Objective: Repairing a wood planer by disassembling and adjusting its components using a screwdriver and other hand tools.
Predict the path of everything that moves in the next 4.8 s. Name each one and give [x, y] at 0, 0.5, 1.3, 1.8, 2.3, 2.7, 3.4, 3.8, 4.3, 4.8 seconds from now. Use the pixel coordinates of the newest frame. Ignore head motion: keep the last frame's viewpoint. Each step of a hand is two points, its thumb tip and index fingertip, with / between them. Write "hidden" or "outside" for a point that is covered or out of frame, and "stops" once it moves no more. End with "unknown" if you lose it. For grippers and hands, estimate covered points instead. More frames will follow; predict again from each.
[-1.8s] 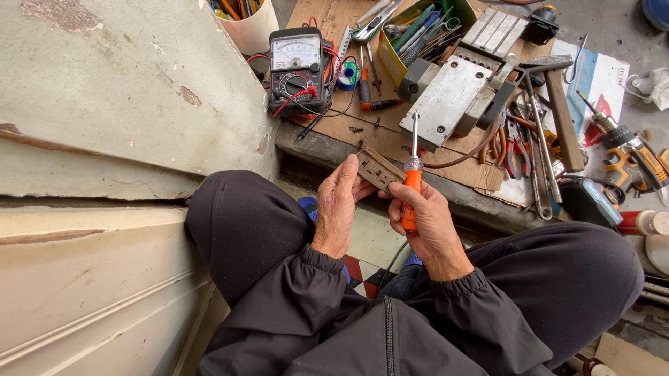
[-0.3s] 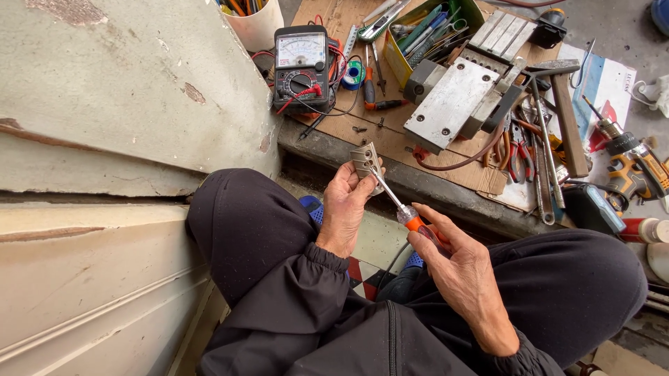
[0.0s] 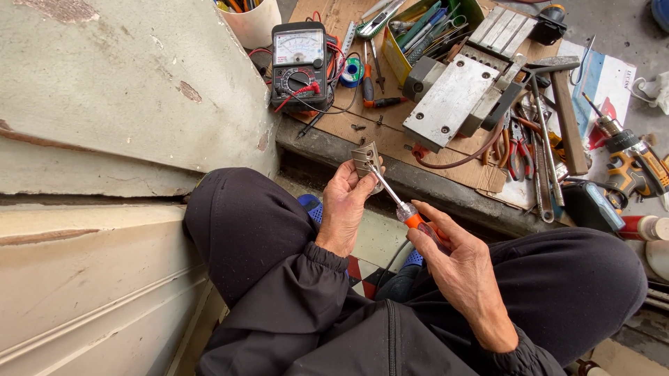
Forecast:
orange-handled screwdriver: [410, 215] [409, 215] [418, 222] [417, 223] [424, 207] [433, 206] [412, 219] [408, 217] [412, 216] [414, 217]
left hand: [374, 179]/[371, 159] [376, 180]/[371, 158] [376, 175]/[376, 158] [375, 178]/[379, 163] [378, 182]/[376, 167] [376, 175]/[370, 164] [363, 166]/[363, 159] [365, 163]/[363, 158] stops
right hand: [411, 238]/[415, 204] [410, 236]/[416, 205] [426, 213]/[417, 201] [424, 215]/[417, 202] [432, 218]/[412, 192] [430, 221]/[438, 196] [415, 230]/[415, 206] [414, 222]/[410, 205] [432, 214]/[419, 236] [426, 197]/[414, 226]

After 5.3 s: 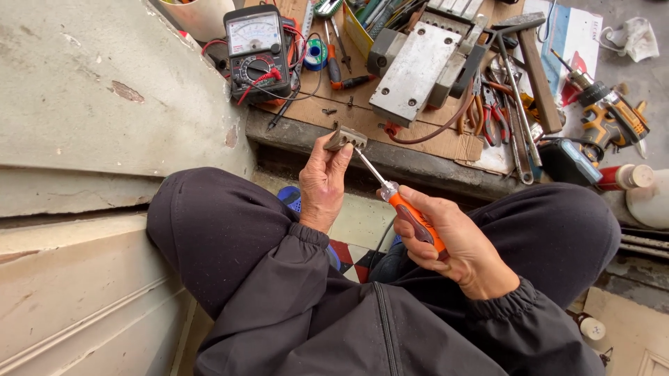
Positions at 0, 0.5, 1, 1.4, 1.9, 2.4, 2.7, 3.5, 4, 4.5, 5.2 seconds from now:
orange-handled screwdriver: [396, 200] [388, 203] [384, 208] [385, 202] [400, 192] [400, 174] [400, 172] [398, 180] [400, 178] [396, 182] [395, 179]
left hand: [350, 147]/[347, 135] [351, 139]/[343, 138] [351, 143]/[347, 138] [358, 145]/[352, 140] [350, 170]/[352, 146] [352, 159]/[344, 140] stops
right hand: [402, 178]/[397, 212] [393, 191]/[382, 213] [385, 192]/[375, 220] [373, 202]/[385, 234] [396, 200]/[416, 197] [392, 180]/[415, 179] [397, 177]/[408, 160] [399, 190]/[413, 178] [394, 189]/[414, 180] [391, 191]/[403, 174] [394, 190]/[390, 166]

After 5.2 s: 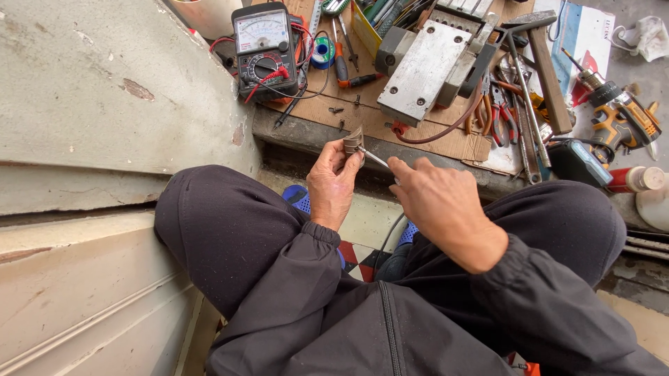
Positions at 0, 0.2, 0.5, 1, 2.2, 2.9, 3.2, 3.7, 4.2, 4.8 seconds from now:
orange-handled screwdriver: [400, 176] [403, 178] [413, 176] [409, 183] [416, 186] [417, 185] [417, 185] [419, 187] [438, 176] [414, 175]
metal planer blade holder with holes: [353, 144] [355, 146] [355, 149] [364, 149] [371, 163] [375, 161] [374, 160] [365, 160] [360, 155] [374, 166]
left hand: [360, 153]/[354, 144] [362, 156]/[356, 147] [362, 157]/[357, 145] [367, 159]/[363, 144] [368, 167]/[367, 152] [371, 167]/[367, 154] [366, 163]/[359, 143] [350, 157]/[360, 142] [353, 163]/[353, 141] [354, 172]/[366, 155]
right hand: [399, 187]/[395, 163] [392, 177]/[403, 181] [390, 170]/[399, 175] [385, 174]/[399, 177] [383, 156]/[385, 161] [389, 153]/[391, 163] [382, 158]/[383, 160] [395, 156]/[393, 150] [419, 122]/[410, 120] [390, 163]/[389, 143]

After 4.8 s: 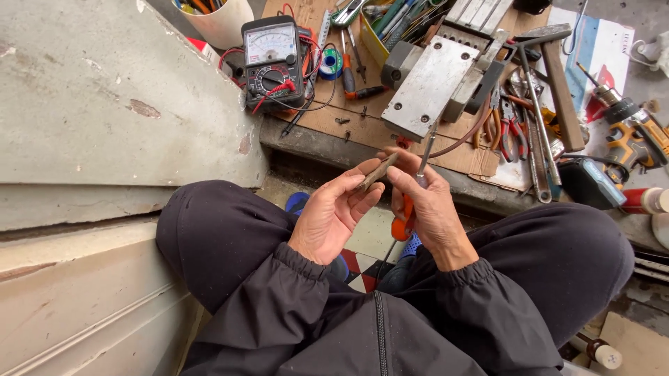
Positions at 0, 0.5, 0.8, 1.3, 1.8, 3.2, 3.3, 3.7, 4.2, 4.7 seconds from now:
orange-handled screwdriver: [417, 183] [410, 194] [449, 163] [442, 163] [412, 168] [374, 169] [368, 165] [363, 159] [361, 153] [357, 154]
metal planer blade holder with holes: [377, 172] [360, 170] [306, 128] [333, 124] [348, 120] [340, 145] [335, 137] [335, 119] [333, 111] [325, 116]
left hand: [357, 177]/[370, 160] [358, 174]/[362, 171] [304, 130]/[312, 123] [339, 117]/[323, 116] [343, 119]/[344, 115] [344, 154]/[339, 142] [335, 153]/[329, 137] [326, 135]/[332, 119] [323, 124]/[334, 108] [321, 129]/[324, 114]
right hand: [392, 170]/[393, 149] [387, 172]/[387, 176] [440, 153]/[439, 117] [439, 187]/[462, 170] [423, 186]/[437, 164] [369, 162]/[370, 163] [358, 161]/[361, 160] [350, 161]/[357, 163] [340, 139]/[348, 144] [335, 142]/[347, 140]

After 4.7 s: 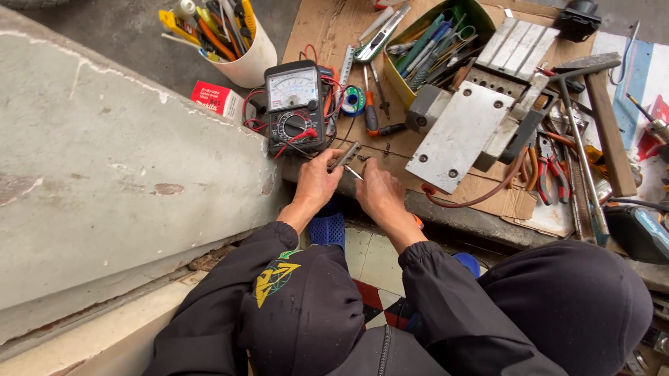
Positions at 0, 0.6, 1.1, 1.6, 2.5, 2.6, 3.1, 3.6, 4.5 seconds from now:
orange-handled screwdriver: [378, 192] [383, 191] [387, 193] [387, 189] [376, 223] [380, 250] [381, 200] [380, 197] [380, 204]
metal planer blade holder with holes: [346, 156] [349, 156] [349, 157] [348, 155] [340, 156] [340, 155] [348, 164] stops
right hand: [356, 181]/[368, 177] [361, 172]/[367, 183] [360, 171]/[366, 182] [360, 172]/[362, 176] [356, 211]/[355, 210] [363, 242]/[369, 236] [384, 210]/[393, 200] [385, 204]/[392, 196] [386, 203]/[387, 226]

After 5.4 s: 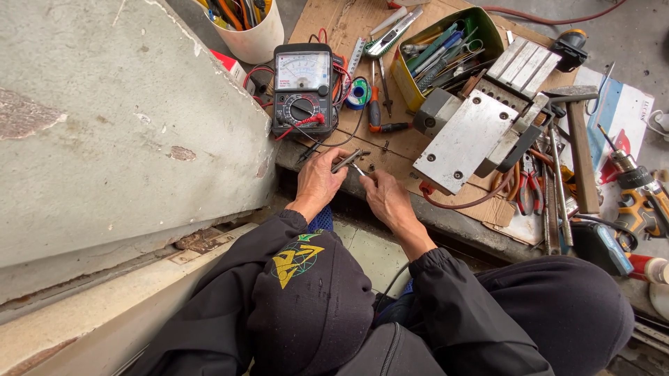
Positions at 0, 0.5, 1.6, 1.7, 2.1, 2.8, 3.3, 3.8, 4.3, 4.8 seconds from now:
orange-handled screwdriver: [374, 188] [375, 186] [376, 184] [376, 184] [376, 181] [383, 203] [376, 196] [375, 176] [387, 197] [385, 214]
left hand: [346, 171]/[349, 157] [348, 171]/[352, 157] [350, 171]/[354, 155] [351, 171]/[355, 155] [353, 170]/[356, 153] [358, 169]/[354, 153] [359, 166]/[359, 152] [352, 158]/[352, 157] [339, 156]/[342, 152] [330, 168]/[332, 163]
right hand: [362, 178]/[367, 188] [365, 174]/[369, 190] [363, 175]/[371, 179] [362, 175]/[372, 177] [364, 173]/[372, 175] [368, 158]/[369, 165] [367, 156]/[367, 161] [362, 159]/[362, 159] [370, 162]/[371, 164] [368, 195]/[365, 207]

